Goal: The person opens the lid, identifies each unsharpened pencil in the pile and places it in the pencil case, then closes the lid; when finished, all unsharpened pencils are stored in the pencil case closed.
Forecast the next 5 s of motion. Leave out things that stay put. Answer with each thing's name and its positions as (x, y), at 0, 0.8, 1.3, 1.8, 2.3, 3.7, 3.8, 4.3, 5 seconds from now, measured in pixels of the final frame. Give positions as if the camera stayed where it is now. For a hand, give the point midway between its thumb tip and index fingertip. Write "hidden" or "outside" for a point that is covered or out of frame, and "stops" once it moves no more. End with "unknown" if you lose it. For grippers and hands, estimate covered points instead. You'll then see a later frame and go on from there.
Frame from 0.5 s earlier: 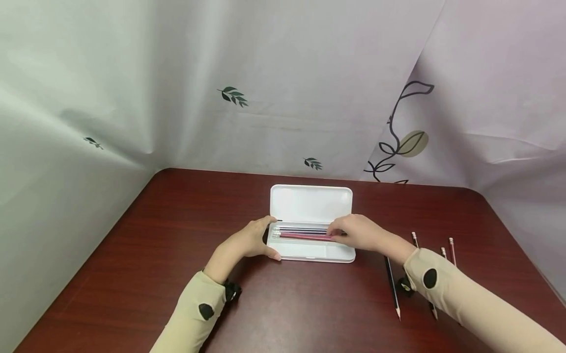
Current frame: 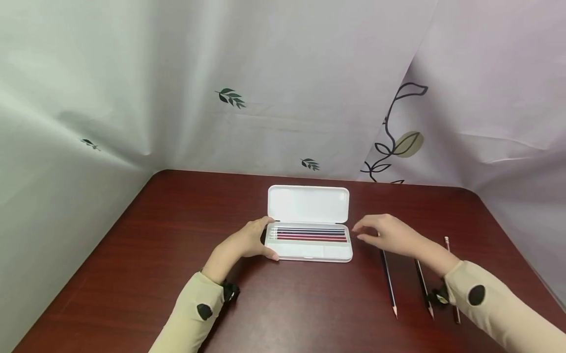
pink-red unsharpened pencil: (453, 279) (453, 279) (458, 280) (461, 279) (462, 249) (321, 221) (314, 223) (308, 236) (309, 236)
right hand: (355, 237) (434, 261) (455, 271) (456, 277) (457, 244) (322, 228) (320, 232) (327, 238) (335, 189)

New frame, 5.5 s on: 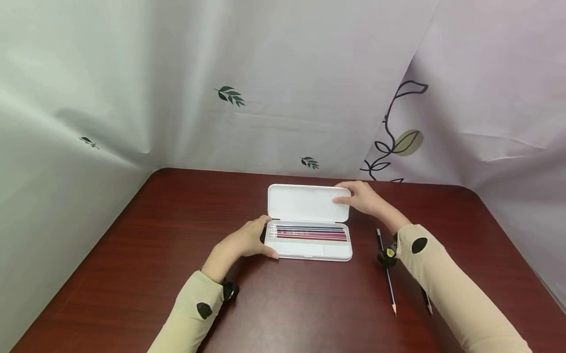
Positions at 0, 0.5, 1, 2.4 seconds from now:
white hinged pencil case: (309, 223) (310, 233) (313, 244) (305, 240)
left hand: (271, 239) (269, 237) (278, 219) (282, 238)
right hand: (331, 197) (334, 213) (330, 235) (322, 243)

